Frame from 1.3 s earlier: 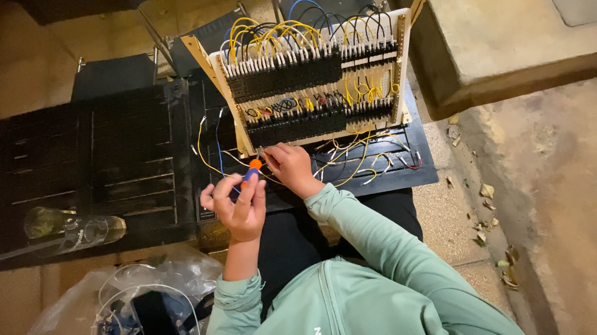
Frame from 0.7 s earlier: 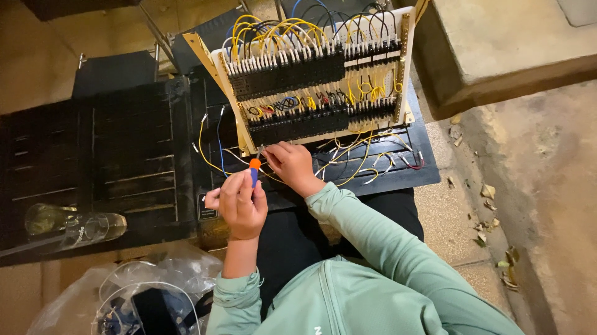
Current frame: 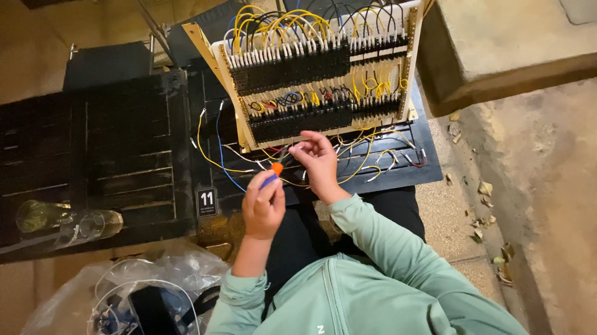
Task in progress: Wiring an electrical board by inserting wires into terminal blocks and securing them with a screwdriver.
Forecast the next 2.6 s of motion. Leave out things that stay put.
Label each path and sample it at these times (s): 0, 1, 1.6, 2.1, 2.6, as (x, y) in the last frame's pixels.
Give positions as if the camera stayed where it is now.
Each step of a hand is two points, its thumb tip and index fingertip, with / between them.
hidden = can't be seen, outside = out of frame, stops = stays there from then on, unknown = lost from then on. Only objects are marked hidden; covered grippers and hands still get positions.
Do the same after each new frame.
blue and orange screwdriver: (276, 170) (269, 165) (288, 160) (289, 159) (288, 155)
left hand: (280, 182)/(277, 181) (272, 178)/(267, 176) (295, 179)/(308, 165) (305, 177)/(298, 159) (296, 165)/(282, 140)
right hand: (290, 149)/(302, 131) (296, 146)/(298, 136) (288, 148)/(293, 140) stops

